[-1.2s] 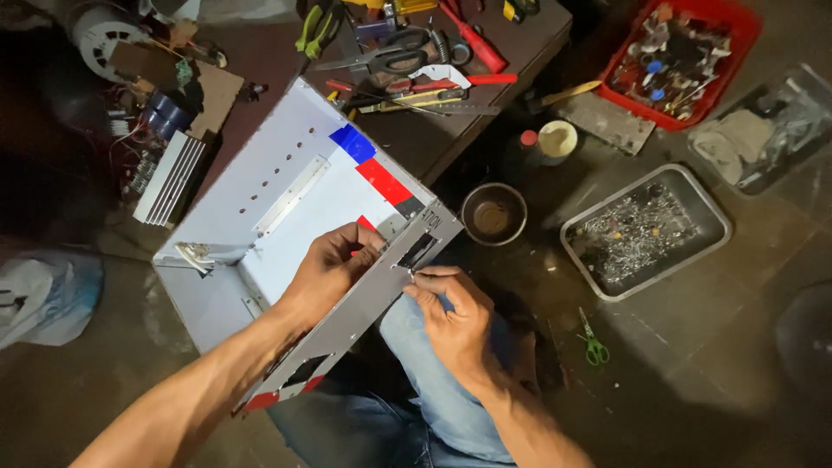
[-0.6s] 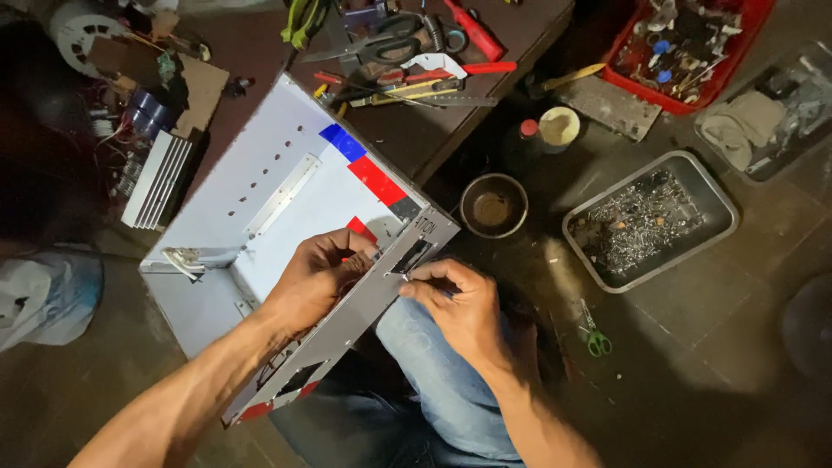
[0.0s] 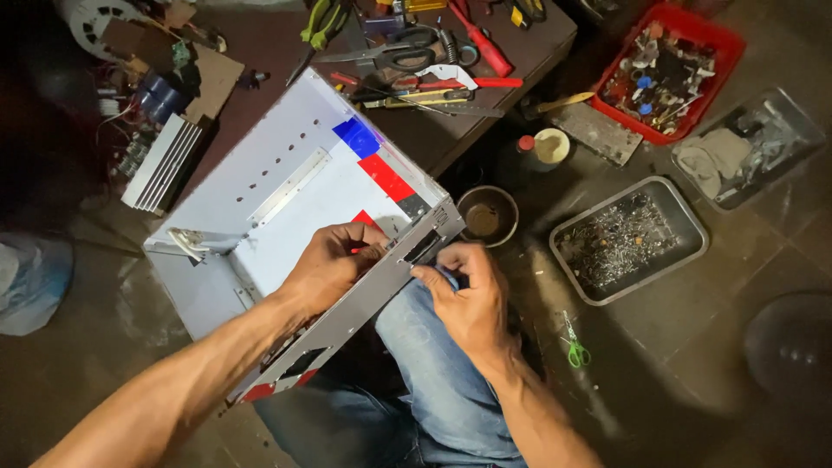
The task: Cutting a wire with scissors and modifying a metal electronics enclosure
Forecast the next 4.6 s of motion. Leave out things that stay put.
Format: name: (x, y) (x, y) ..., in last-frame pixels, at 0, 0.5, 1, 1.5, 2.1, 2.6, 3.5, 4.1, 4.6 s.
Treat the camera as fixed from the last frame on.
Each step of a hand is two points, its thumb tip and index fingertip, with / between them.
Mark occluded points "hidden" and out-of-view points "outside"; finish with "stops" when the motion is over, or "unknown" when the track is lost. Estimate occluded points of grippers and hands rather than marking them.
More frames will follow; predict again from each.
white metal enclosure with red and blue markings: (306, 234) (293, 244) (288, 246) (290, 247) (294, 249) (285, 237) (296, 232) (295, 227) (296, 225)
left hand: (385, 252)/(393, 253) (381, 257)/(393, 257) (394, 249)/(402, 251) (392, 253)/(385, 260) (393, 249)/(408, 237) (362, 242)/(369, 245) (360, 220)/(368, 236) (371, 234)/(375, 238) (374, 241)/(376, 235)
right hand: (413, 267)/(441, 260) (402, 257)/(351, 227) (409, 278)/(360, 230) (410, 280)/(362, 233) (411, 273)/(366, 236) (378, 267)/(380, 245) (438, 258)/(453, 259) (425, 260)/(430, 240) (401, 247)/(404, 231)

